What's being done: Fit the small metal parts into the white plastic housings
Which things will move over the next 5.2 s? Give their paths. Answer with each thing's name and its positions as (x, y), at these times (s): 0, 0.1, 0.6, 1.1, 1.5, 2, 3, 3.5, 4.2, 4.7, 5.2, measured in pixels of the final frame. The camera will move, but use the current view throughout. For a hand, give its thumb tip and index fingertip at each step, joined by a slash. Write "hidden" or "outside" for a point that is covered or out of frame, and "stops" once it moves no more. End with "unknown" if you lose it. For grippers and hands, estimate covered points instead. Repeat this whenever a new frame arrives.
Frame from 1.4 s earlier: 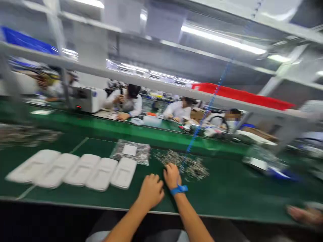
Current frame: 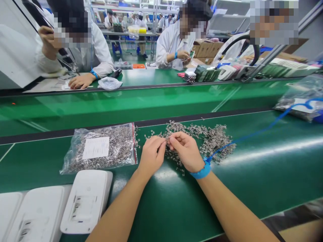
left hand: (164, 143)/(167, 145) (165, 144)/(168, 146) (164, 144)/(166, 147) (163, 143)/(164, 150) (166, 147)/(167, 151) (170, 150)/(170, 145) (162, 142)/(164, 143) (163, 142)/(165, 144) (163, 146)/(165, 147) (166, 143)/(166, 148) (167, 143)/(165, 148)
right hand: (169, 138)/(169, 140) (168, 139)/(169, 142) (167, 142)/(169, 142) (167, 146)/(167, 141) (168, 147)/(170, 145) (169, 145)/(171, 145) (170, 142)/(172, 138) (170, 141)/(169, 141) (167, 146)/(170, 138) (167, 147)/(170, 140) (172, 145)/(167, 141)

